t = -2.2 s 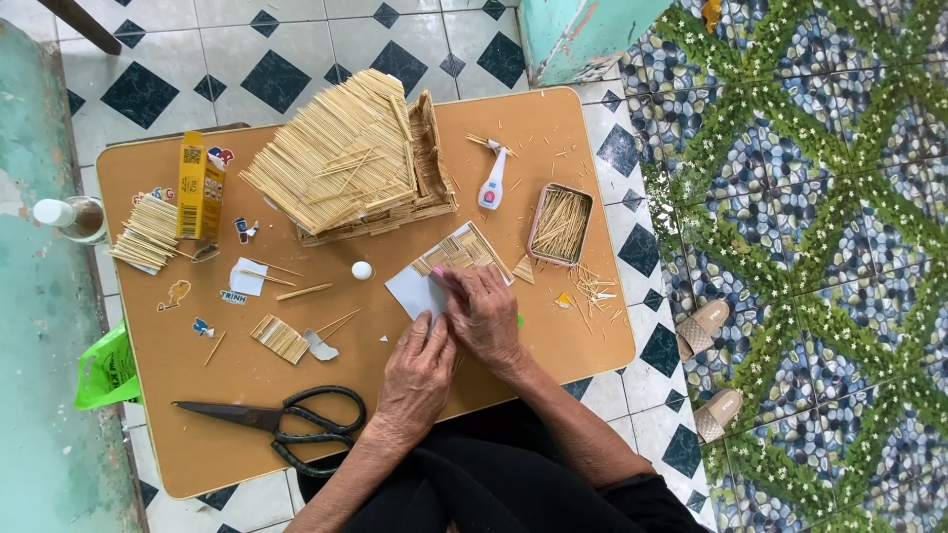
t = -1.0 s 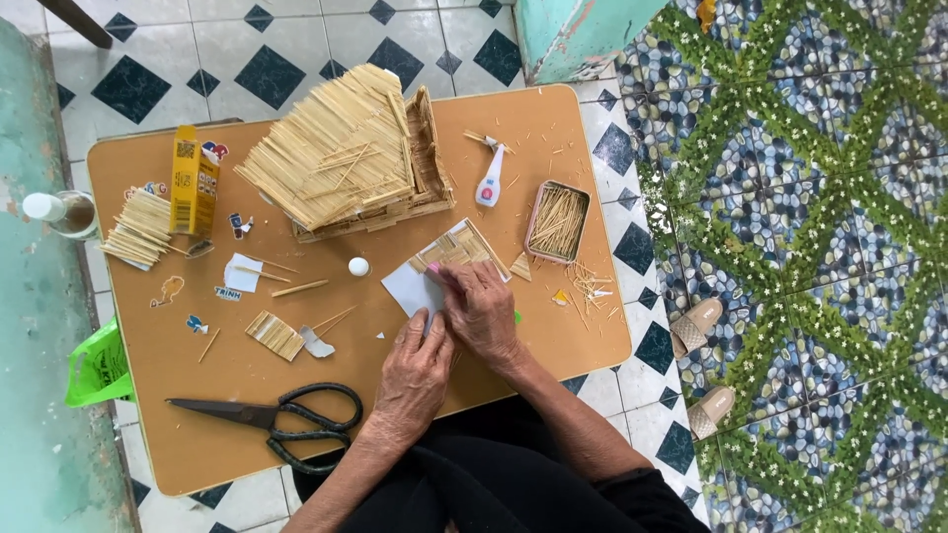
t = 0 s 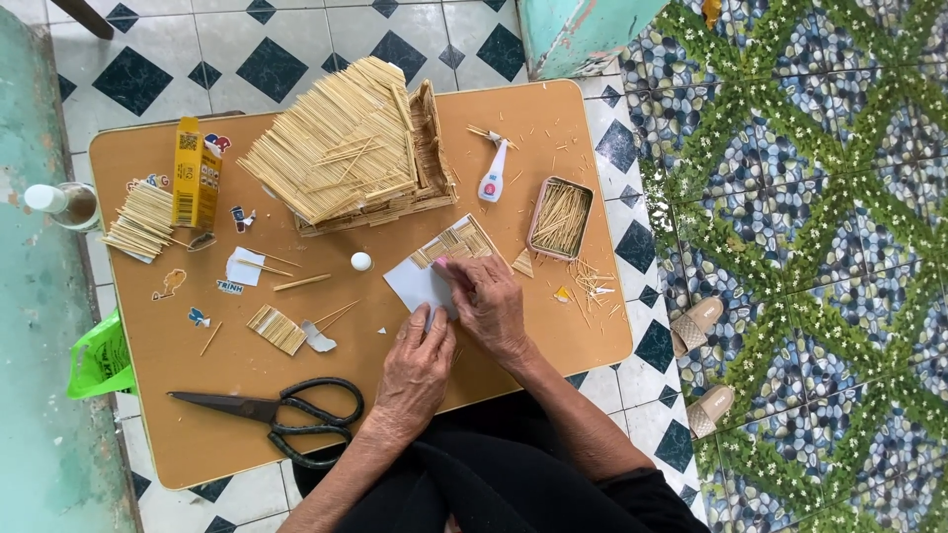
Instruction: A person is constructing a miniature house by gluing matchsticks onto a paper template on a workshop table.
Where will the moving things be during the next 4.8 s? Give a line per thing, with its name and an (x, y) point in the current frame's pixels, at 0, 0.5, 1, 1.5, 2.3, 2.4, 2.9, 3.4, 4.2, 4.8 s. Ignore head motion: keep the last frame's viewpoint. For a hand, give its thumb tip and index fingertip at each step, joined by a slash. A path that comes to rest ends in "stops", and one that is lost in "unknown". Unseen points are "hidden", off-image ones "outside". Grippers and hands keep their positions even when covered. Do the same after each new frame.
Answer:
small pink tool: (441, 265) (442, 263) (453, 270) (434, 268) (538, 271) (543, 276) (555, 288) stops
left hand: (444, 347)/(447, 324) (442, 345)/(449, 322) (440, 347)/(450, 321) (444, 345)/(451, 322) (447, 342)/(448, 327) (449, 342)/(449, 327) (438, 339)/(439, 332) (426, 340)/(428, 335) (433, 344)/(439, 333) (436, 347)/(443, 331)
right hand: (449, 275)/(446, 262) (450, 275)/(445, 259) (458, 281)/(458, 264) (437, 278)/(438, 262) (547, 280)/(548, 259) (552, 286)/(552, 268) (559, 302)/(563, 280) (470, 340)/(470, 342) stops

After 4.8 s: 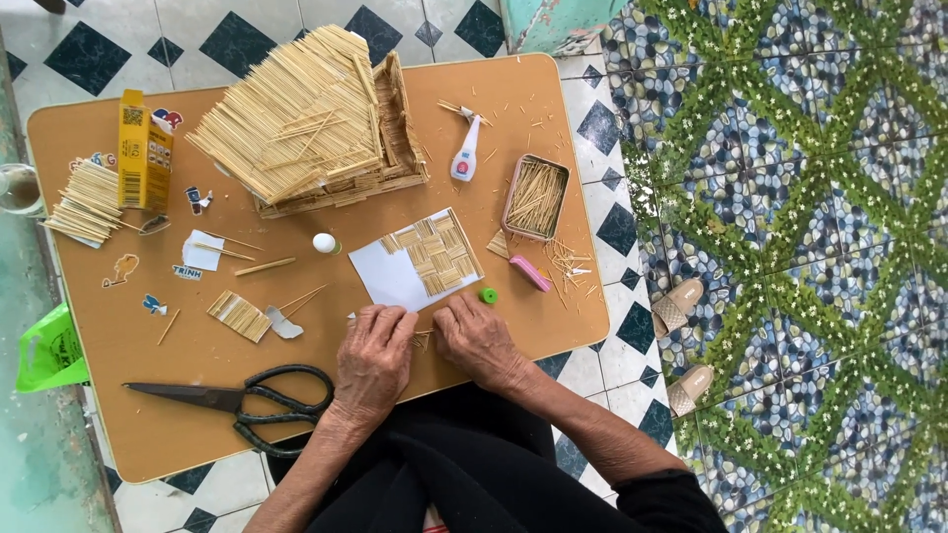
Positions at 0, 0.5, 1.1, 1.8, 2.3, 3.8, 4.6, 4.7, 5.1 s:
left hand: (407, 332)/(413, 315) (426, 338)/(428, 320) (433, 332)/(434, 334) (433, 338)/(435, 338) (425, 327)/(426, 306) (404, 317)/(411, 281) stops
right hand: (438, 318)/(447, 325) (436, 324)/(438, 326) (433, 330)/(445, 324) (441, 334)/(449, 336) (462, 275)/(464, 277) (414, 245)/(412, 244) stops

